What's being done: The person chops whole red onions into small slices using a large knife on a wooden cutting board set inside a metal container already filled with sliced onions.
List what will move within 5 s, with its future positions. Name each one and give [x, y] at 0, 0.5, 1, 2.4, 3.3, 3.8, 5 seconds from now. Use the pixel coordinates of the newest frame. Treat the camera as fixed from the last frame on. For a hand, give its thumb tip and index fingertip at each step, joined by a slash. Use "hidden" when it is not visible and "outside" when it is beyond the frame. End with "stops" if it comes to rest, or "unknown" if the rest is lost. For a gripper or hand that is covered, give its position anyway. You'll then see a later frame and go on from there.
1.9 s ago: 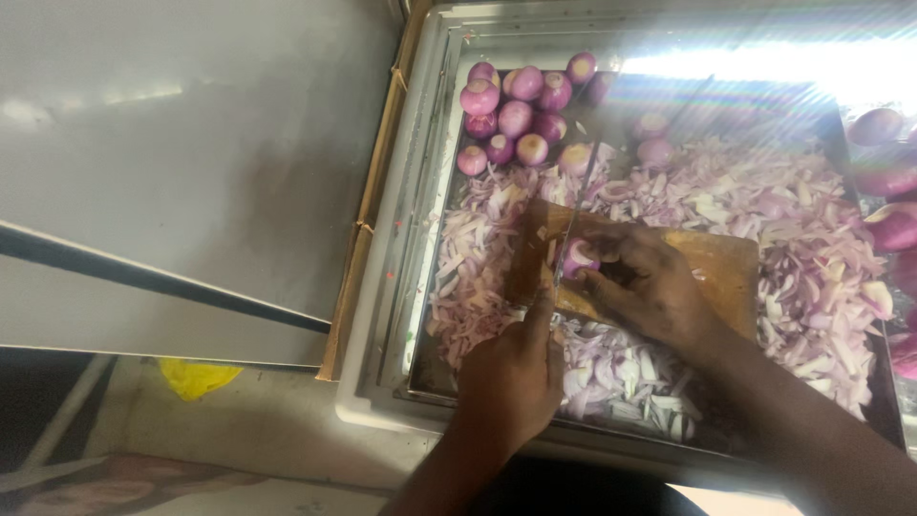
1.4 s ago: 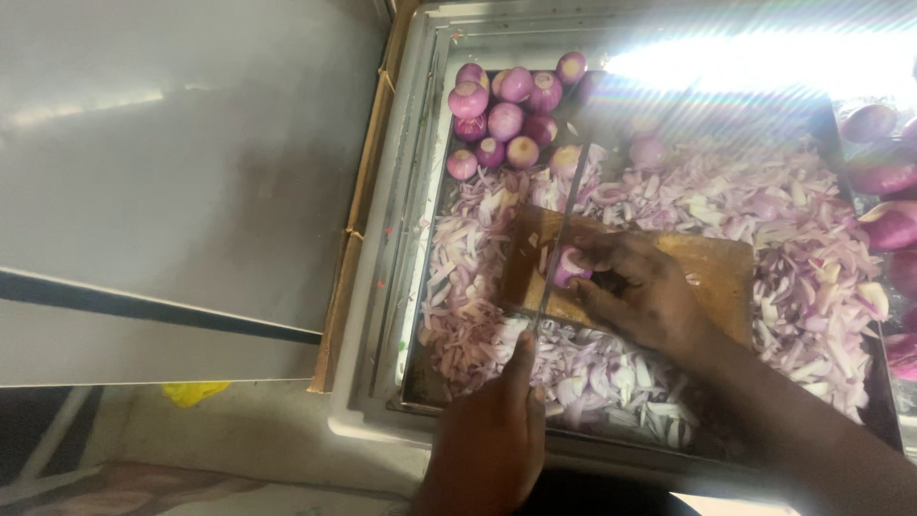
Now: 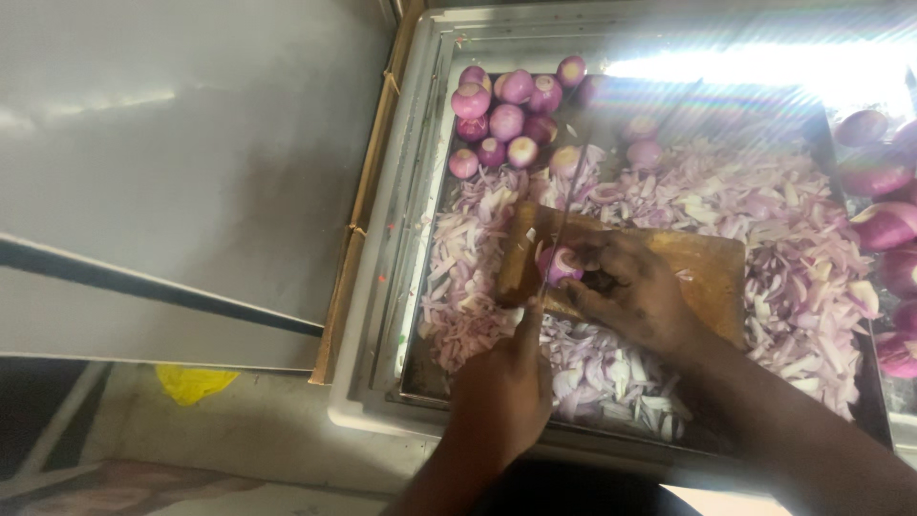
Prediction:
long knife with blue handle: [552, 255] [549, 276] [552, 256] [550, 289] [552, 257] stops
left hand: [545, 365]/[529, 298] [548, 393]/[527, 326] [549, 357]/[537, 292] [539, 410]/[524, 342] [546, 357]/[531, 294] [546, 367]/[533, 305] [556, 356]/[537, 300]

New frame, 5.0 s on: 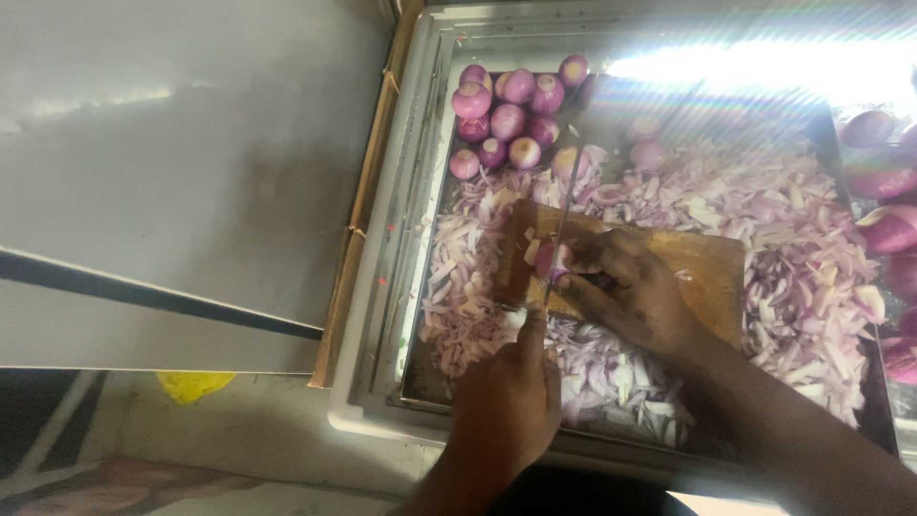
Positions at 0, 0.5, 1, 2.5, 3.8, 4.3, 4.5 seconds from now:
long knife with blue handle: [552, 267] [554, 273] [554, 252] [552, 253] [519, 261] [524, 258] [528, 256]
left hand: [556, 362]/[536, 304] [553, 400]/[535, 327] [559, 348]/[538, 292] [555, 348]/[537, 292] [519, 364]/[497, 318] [527, 358]/[506, 308] [531, 350]/[513, 299]
right hand: [569, 284]/[570, 265] [568, 288]/[577, 265] [559, 280]/[571, 269] [563, 278]/[571, 260] [566, 289]/[549, 227] [550, 280]/[551, 233] [554, 285]/[554, 241]

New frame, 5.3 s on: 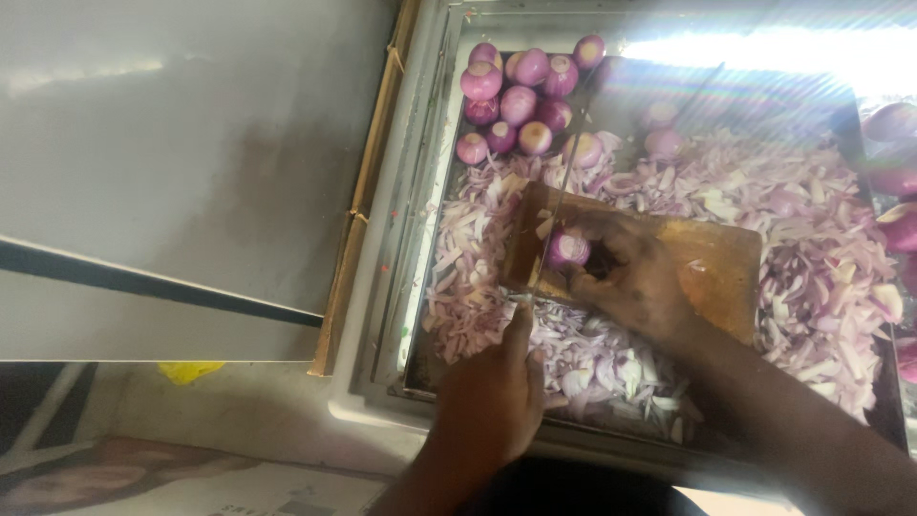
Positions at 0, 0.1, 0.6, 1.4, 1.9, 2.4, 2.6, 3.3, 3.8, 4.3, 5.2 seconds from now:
long knife with blue handle: [542, 261] [548, 244] [550, 254] [548, 235] [553, 250] [556, 254] [556, 264] [561, 256] [553, 252] [550, 260] [537, 313]
peeled red onion: [569, 249] [570, 251] [571, 249] [566, 253] [563, 250] [556, 252] [559, 249] [557, 245] [580, 250] [572, 253] [584, 265]
left hand: [539, 364]/[522, 304] [544, 338]/[531, 283] [547, 360]/[529, 304] [550, 336]/[528, 282] [553, 351]/[533, 294] [553, 365]/[529, 299] [555, 372]/[535, 305] [546, 347]/[541, 290] [545, 366]/[526, 311] [548, 366]/[525, 309] [521, 426]/[512, 366]
right hand: [572, 269]/[576, 229] [571, 273]/[578, 230] [575, 276]/[572, 236] [560, 271]/[570, 233] [562, 272]/[568, 238] [560, 283]/[567, 240] [565, 275]/[571, 247] [568, 254]/[571, 232] [571, 275]/[584, 228] [586, 289]/[583, 219] [584, 278]/[579, 233]

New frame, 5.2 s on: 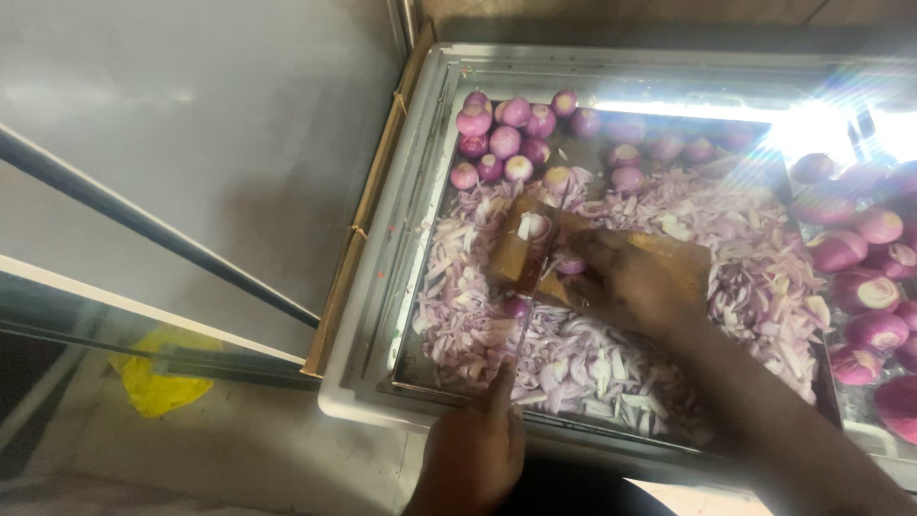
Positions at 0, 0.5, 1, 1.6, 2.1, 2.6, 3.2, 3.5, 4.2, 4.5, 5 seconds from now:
long knife with blue handle: [527, 312] [475, 287] [455, 301] [475, 281] [468, 287] [476, 292] [464, 298] [468, 302] [473, 298] [492, 280] [521, 244]
peeled red onion: [570, 262] [654, 278] [650, 275] [662, 275] [672, 275] stops
small red onion half: [516, 305] [516, 305] [516, 305] [516, 305] [519, 268] [523, 232] [516, 252] [516, 255] [535, 237] stops
left hand: [516, 417]/[506, 362] [482, 382]/[460, 333] [465, 375]/[452, 329] [465, 388]/[456, 336] [445, 392]/[449, 342] [461, 396]/[454, 341] [449, 398]/[444, 343] [451, 397]/[445, 341] [458, 388]/[451, 339] [487, 368]/[470, 312] [494, 325]/[498, 278]
right hand: [569, 277]/[563, 239] [654, 278]/[641, 267] [649, 284]/[643, 267] [555, 235]/[555, 216] [518, 318]/[525, 306] [540, 258]/[525, 232] [515, 272]/[533, 216] [513, 273]/[528, 235] [537, 254]/[541, 217] [545, 252]/[547, 230] [544, 258]/[551, 241]

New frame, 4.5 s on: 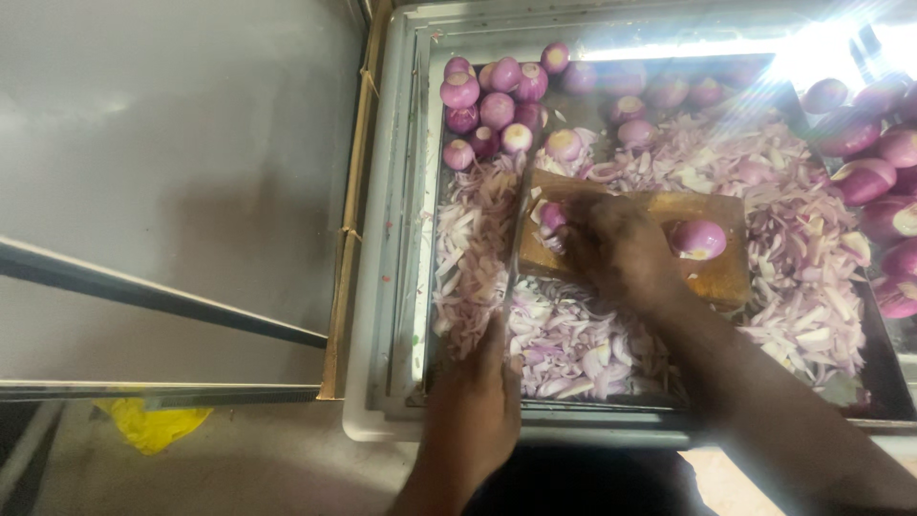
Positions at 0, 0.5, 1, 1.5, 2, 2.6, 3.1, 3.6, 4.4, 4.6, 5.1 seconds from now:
long knife with blue handle: [513, 269] [538, 227] [549, 212] [558, 205] [559, 205] [563, 204] [573, 205] [575, 202] [564, 209] [491, 185] [458, 214]
small red onion half: [552, 216] [551, 220] [556, 223] [560, 214] [560, 209] [570, 213] [565, 211] [558, 205] [554, 202] [555, 211] hidden
left hand: [520, 364]/[494, 307] [521, 317]/[518, 266] [537, 294]/[527, 227] [543, 282]/[528, 217] [554, 268]/[540, 217] [548, 279]/[532, 212] [558, 276]/[550, 220] [563, 266]/[555, 224] [544, 280]/[530, 235] [493, 292]/[476, 263] [481, 309]/[459, 275]
right hand: [565, 232]/[563, 208] [564, 238]/[569, 219] [566, 236]/[571, 221] [571, 232]/[576, 212] [568, 233]/[571, 216] [583, 229]/[582, 212] [579, 231]/[579, 213] [581, 231]/[580, 220] [591, 234]/[588, 212] [574, 242]/[576, 201] [593, 261]/[587, 205]

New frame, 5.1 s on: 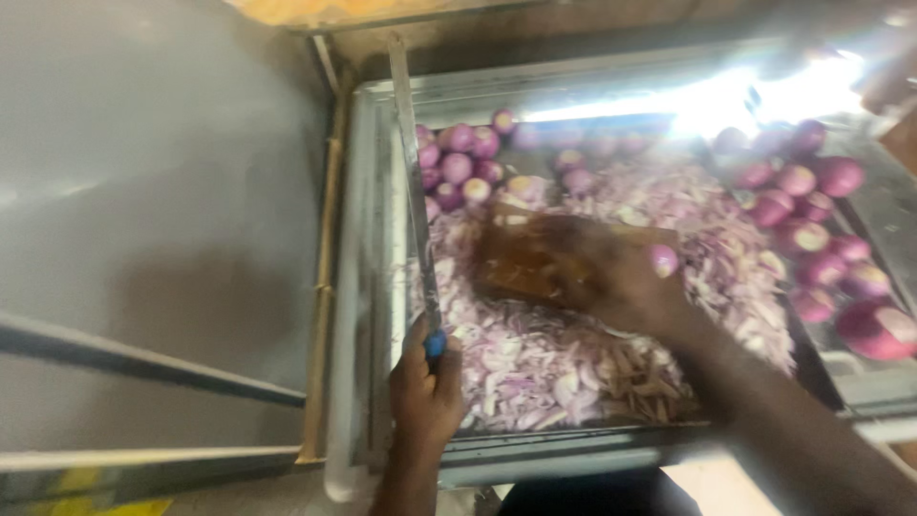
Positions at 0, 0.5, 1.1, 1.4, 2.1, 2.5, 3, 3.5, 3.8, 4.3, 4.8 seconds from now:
long knife with blue handle: [424, 255] [463, 242] [459, 242] [459, 245] [463, 244] [489, 245] [508, 250] [512, 264] [514, 258] [508, 255] [512, 263]
peeled red onion: [662, 259] [651, 249] [529, 226] [527, 239] [522, 241] [545, 265] [566, 245] [563, 248] [556, 251] [550, 249] [559, 246]
left hand: [454, 341]/[431, 311] [469, 341]/[435, 307] [466, 336]/[439, 307] [468, 336]/[441, 307] [468, 339]/[443, 308] [492, 339]/[466, 295] [513, 342]/[489, 283] [525, 350]/[500, 287] [519, 346]/[487, 288] [517, 336]/[495, 282] [521, 342]/[498, 281]
right hand: [549, 285]/[538, 236] [644, 279]/[627, 229] [513, 242]/[520, 222] [521, 259]/[520, 211] [515, 256]/[512, 232] [537, 285]/[533, 248] [537, 263]/[525, 246] [537, 267]/[529, 245] stops

